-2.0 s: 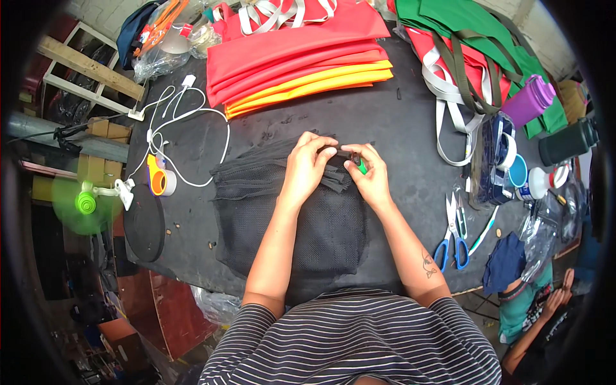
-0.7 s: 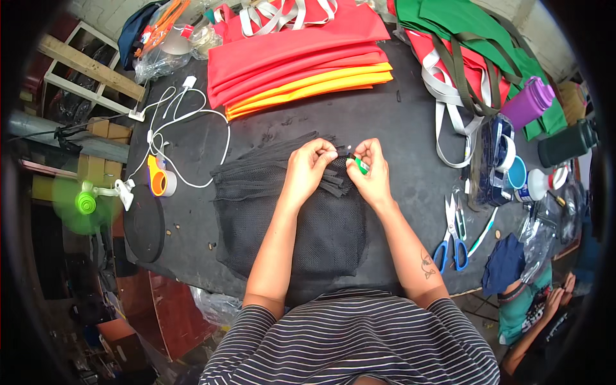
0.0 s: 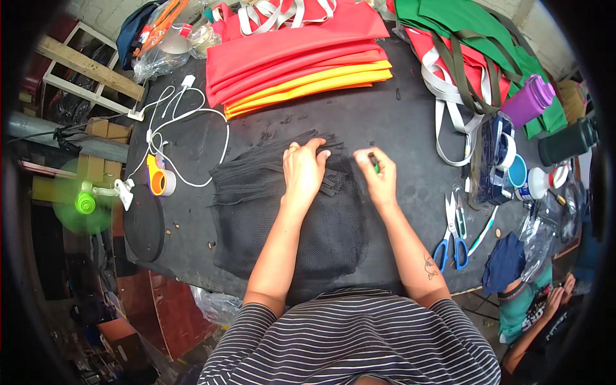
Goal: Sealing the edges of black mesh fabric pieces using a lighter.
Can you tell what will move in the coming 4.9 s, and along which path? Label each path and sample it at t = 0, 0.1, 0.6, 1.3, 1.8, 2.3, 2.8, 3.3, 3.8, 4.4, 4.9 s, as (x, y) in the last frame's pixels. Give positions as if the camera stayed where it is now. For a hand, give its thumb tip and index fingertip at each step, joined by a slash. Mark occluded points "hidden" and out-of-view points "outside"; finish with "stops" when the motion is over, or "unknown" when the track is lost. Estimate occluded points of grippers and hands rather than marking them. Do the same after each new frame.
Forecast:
green lighter: (375, 164) (372, 163) (358, 160) (355, 156) (368, 160) (354, 160) (356, 156) (354, 153) (352, 175) (355, 162) (349, 163)
right hand: (356, 153)/(357, 159) (367, 148)/(367, 152) (344, 156)/(352, 149) (337, 153)/(340, 153) (352, 151)/(353, 152) (338, 159)/(337, 149) (343, 151)/(354, 144) (337, 148)/(343, 155) (339, 177)/(338, 168) (341, 158)/(354, 149) (335, 164)/(349, 150)

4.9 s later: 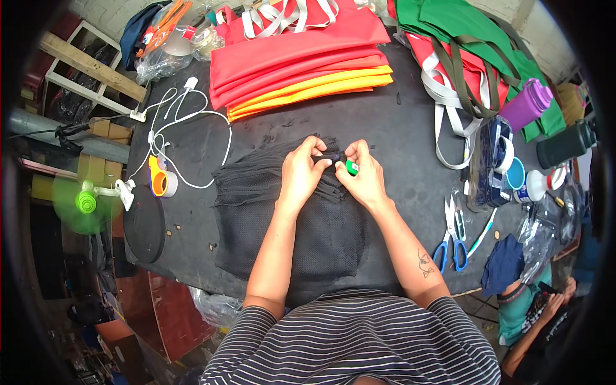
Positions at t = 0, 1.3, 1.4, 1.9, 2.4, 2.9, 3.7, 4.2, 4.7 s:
green lighter: (350, 167) hidden hidden (351, 164) (356, 166) (356, 166) (357, 166) (358, 162) (379, 157)
left hand: (327, 163)/(321, 149) (327, 154)/(325, 145) (326, 153)/(326, 144) (326, 157)/(324, 144) (332, 165)/(329, 161) (333, 161)/(319, 167) (332, 160)/(328, 132) (332, 159)/(329, 133) (329, 158)/(326, 151)
right hand: (337, 167)/(351, 153) (346, 156)/(353, 153) (343, 157)/(350, 153) (343, 161)/(355, 154) (338, 161)/(346, 165) (361, 153)/(363, 156) (345, 162)/(359, 150) (340, 162)/(352, 152) (357, 149)/(361, 155)

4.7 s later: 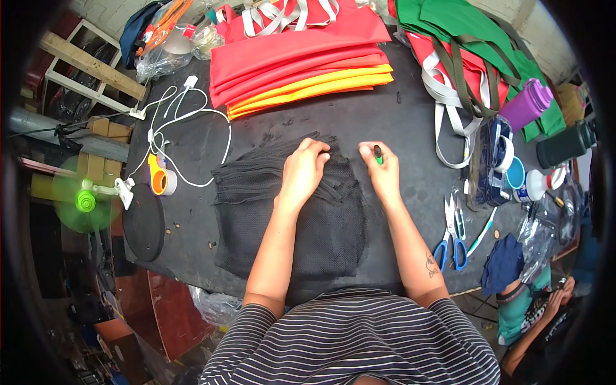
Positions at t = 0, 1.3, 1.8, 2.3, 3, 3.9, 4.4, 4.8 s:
green lighter: (378, 156) (344, 162) (346, 164) (345, 163) hidden (363, 173) (358, 172) (355, 171)
left hand: (328, 157)/(325, 149) (320, 153)/(319, 149) (320, 153)/(317, 150) (323, 156)/(323, 145) (324, 156)/(325, 152) (334, 170)/(333, 159) (334, 165)/(333, 155) (332, 166)/(331, 151)
right hand: (357, 148)/(360, 154) (333, 160)/(345, 150) (330, 160)/(345, 154) (334, 161)/(345, 154) (352, 148)/(359, 147) (356, 156)/(355, 153) (350, 163)/(356, 163) (343, 168)/(356, 156)

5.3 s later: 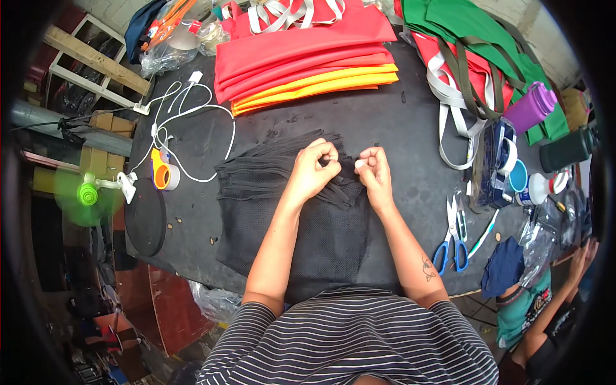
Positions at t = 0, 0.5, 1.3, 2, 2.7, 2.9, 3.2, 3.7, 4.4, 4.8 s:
green lighter: hidden hidden (349, 170) (347, 175) (357, 166) (359, 164) (347, 166) (344, 165) (356, 167) (363, 168)
left hand: (336, 163)/(332, 161) (329, 162)/(328, 150) (327, 166)/(321, 147) (330, 171)/(328, 165) (327, 164)/(322, 153) (326, 165)/(318, 153) (326, 165)/(317, 151) (323, 164)/(318, 150) (333, 175)/(327, 165) (333, 174)/(328, 167)
right hand: (355, 163)/(363, 156) (360, 156)/(363, 156) (339, 168)/(350, 155) (330, 172)/(338, 172) (358, 153)/(363, 155) (344, 160)/(355, 155) (337, 164)/(350, 152) (328, 162)/(335, 153) (366, 153)/(370, 156) (351, 166)/(365, 154)

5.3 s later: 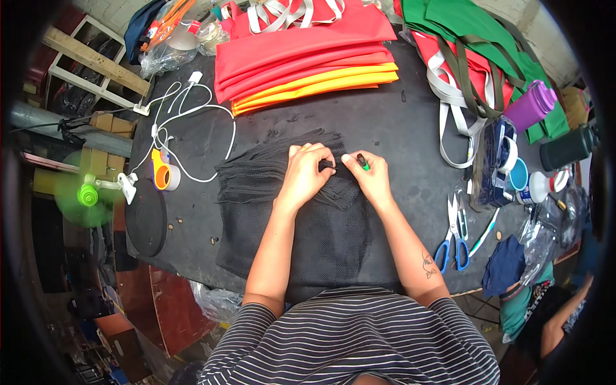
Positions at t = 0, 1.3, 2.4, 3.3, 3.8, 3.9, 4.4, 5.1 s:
green lighter: (364, 163) (353, 151) (357, 156) (349, 195) (370, 165) (367, 163) (359, 163) (348, 163)
left hand: (334, 172)/(328, 166) (316, 144)/(317, 133) (324, 151)/(322, 146) (320, 154)/(318, 134) (319, 158)/(317, 136) (319, 161)/(318, 138) (321, 156)/(322, 149) (322, 156)/(319, 144)
right hand: (346, 158)/(350, 164) (339, 153)/(342, 145) (341, 151)/(353, 142) (328, 195)/(335, 182) (368, 148)/(367, 144) (364, 146)/(364, 145) (353, 146)/(355, 149) (337, 160)/(350, 148)

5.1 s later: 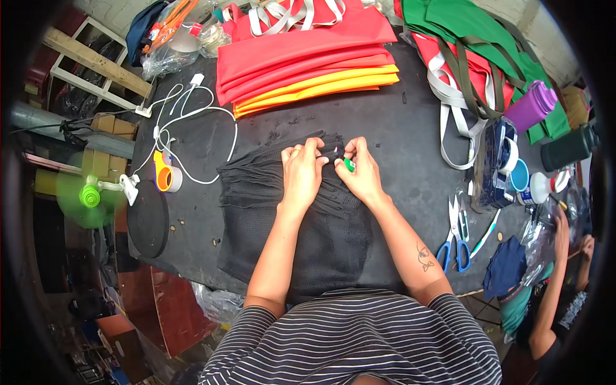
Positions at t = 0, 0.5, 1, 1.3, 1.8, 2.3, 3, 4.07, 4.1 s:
green lighter: (348, 165) (349, 160) (348, 163) (347, 165) (346, 165) (348, 163) (347, 163) (351, 152) (351, 152)
right hand: (338, 162)/(350, 150) (334, 158)/(338, 153) (346, 152)/(352, 151) (334, 162)/(347, 148) (334, 163)/(347, 147) (332, 159)/(345, 147) (335, 160)/(347, 145) (340, 154)/(346, 146) (339, 154)/(346, 146)

